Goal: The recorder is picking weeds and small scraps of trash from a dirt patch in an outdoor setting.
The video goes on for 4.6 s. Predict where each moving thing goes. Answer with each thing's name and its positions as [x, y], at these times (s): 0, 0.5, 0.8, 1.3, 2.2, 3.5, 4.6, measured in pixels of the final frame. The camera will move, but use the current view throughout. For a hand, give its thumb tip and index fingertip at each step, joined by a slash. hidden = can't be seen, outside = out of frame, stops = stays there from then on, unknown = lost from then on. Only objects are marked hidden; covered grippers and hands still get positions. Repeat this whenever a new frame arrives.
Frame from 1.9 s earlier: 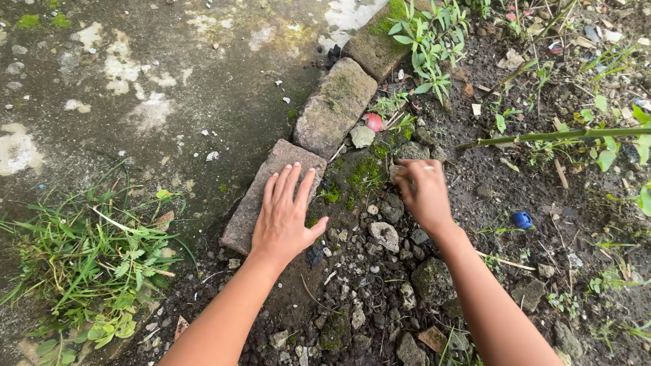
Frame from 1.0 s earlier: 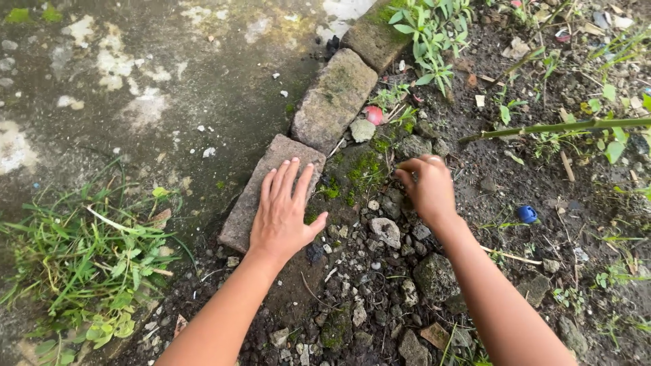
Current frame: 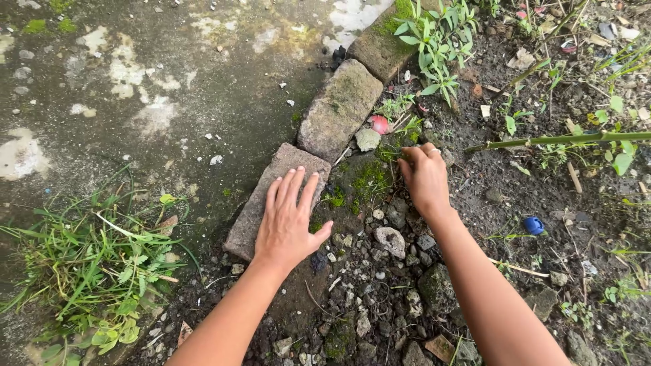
right hand: [401, 161]/[405, 151] [408, 152]/[413, 151] [398, 159]/[402, 151] [398, 157]/[406, 155] [375, 192]/[386, 184] [377, 202]/[379, 199] [384, 195]/[389, 176]

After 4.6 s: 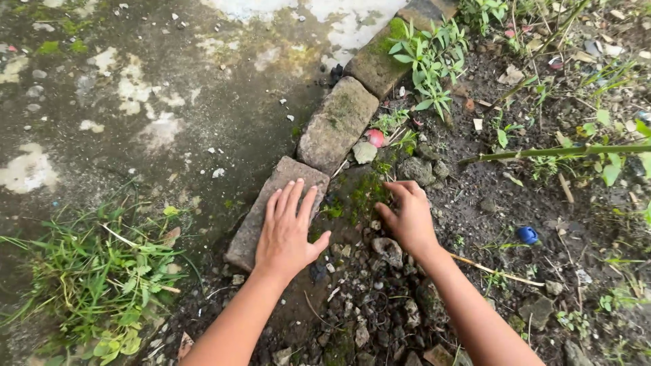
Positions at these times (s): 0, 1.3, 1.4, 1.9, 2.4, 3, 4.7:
left hand: [327, 233]/[310, 186] [328, 233]/[312, 187] [327, 233]/[311, 187] [329, 234]/[312, 185] [316, 221]/[313, 189] [326, 232]/[318, 191] [411, 350]/[420, 332]
right hand: [380, 203]/[386, 185] [274, 220]/[276, 184] [336, 191]/[331, 172] [388, 185]/[392, 186] [290, 225]/[289, 208] [487, 254]/[489, 241] [593, 263]/[590, 265]

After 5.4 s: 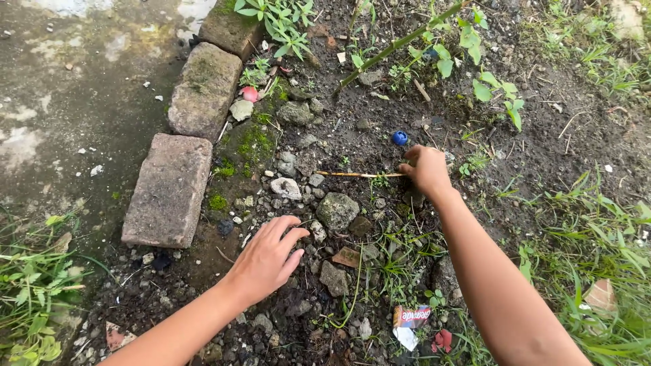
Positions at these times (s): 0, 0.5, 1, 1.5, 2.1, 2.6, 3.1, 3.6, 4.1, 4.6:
small bunch of green weeds: hidden hidden [373, 200] [441, 158] [394, 225] [390, 222] [431, 195] [418, 225] [415, 224] [452, 200]
left hand: [300, 253]/[302, 233] [299, 255]/[301, 235] [298, 256]/[300, 238] [295, 260]/[297, 241] [294, 264]/[297, 244] [292, 266]/[295, 246] [293, 266]/[296, 245] [311, 257]/[315, 238] [337, 261]/[343, 243] [320, 264]/[326, 245]
right hand: [402, 168]/[407, 159] [415, 156]/[417, 158] [373, 199]/[372, 193] [438, 151]/[439, 156] [398, 232]/[385, 220] [389, 221]/[389, 218] [425, 190]/[427, 190] [418, 236]/[411, 224] [408, 231]/[411, 227] [441, 202]/[436, 202]

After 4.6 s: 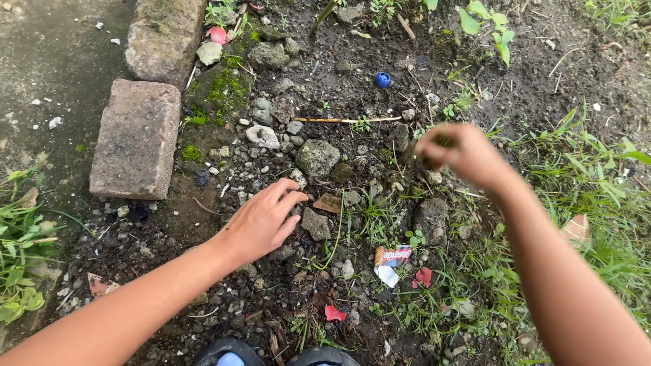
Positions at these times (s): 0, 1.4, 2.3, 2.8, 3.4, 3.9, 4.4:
small bunch of green weeds: [432, 147] [432, 171] [458, 156] [411, 186] [421, 172] [399, 170] [400, 166]
left hand: [297, 217]/[302, 198] [295, 220]/[298, 202] [296, 221]/[300, 204] [294, 222]/[297, 204] [293, 221]/[297, 205] [293, 222]/[294, 206] [290, 224]/[292, 208]
right hand: [421, 150]/[417, 151] [427, 178]/[424, 178] [443, 166]/[440, 164] [400, 199]/[403, 188] [420, 171]/[410, 172] [394, 184]/[393, 172] [391, 174]/[394, 170]

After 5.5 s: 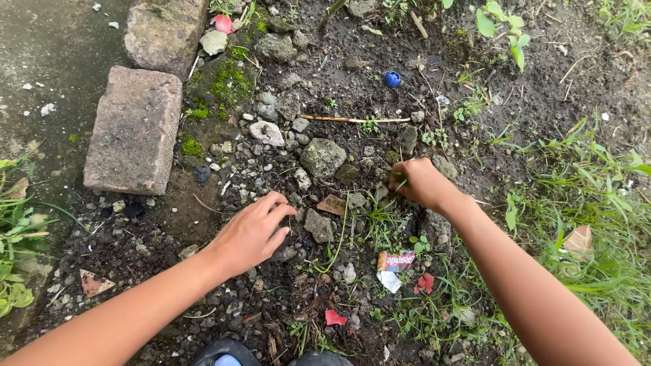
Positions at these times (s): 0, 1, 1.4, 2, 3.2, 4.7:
small bunch of green weeds: [400, 181] [377, 129] [404, 113] [375, 128] [371, 126] [362, 98]
left hand: [287, 230]/[289, 214] [280, 230]/[282, 213] [279, 229]/[281, 213] [276, 229]/[278, 212] [271, 226]/[275, 208] [261, 207]/[263, 193]
right hand: [392, 188]/[393, 181] [372, 135]/[379, 129] [390, 116]/[391, 116] [377, 134]/[378, 127] [366, 131]/[369, 124] [355, 100]/[357, 104]

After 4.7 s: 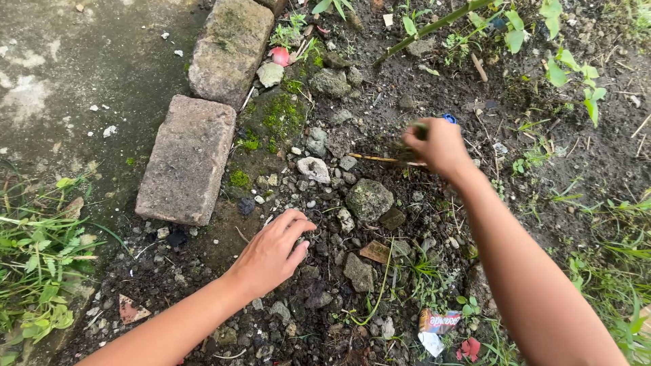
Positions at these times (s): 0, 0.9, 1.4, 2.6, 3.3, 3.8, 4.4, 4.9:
small bunch of green weeds: [415, 139] [425, 193] [404, 195] [387, 146] [391, 144] [400, 139] [267, 206] hidden
left hand: [307, 245]/[310, 231] [306, 254]/[309, 240] [305, 253]/[308, 240] [302, 251]/[305, 237] [303, 251]/[306, 238] [299, 254]/[302, 241] [216, 267]/[203, 265] [27, 357]/outside
right hand: [408, 140]/[408, 144] [427, 204]/[419, 188] [400, 206]/[399, 196] [375, 150]/[378, 149] [379, 150]/[385, 150] [389, 141]/[394, 142] [258, 196]/[256, 199] [47, 201]/[59, 198]

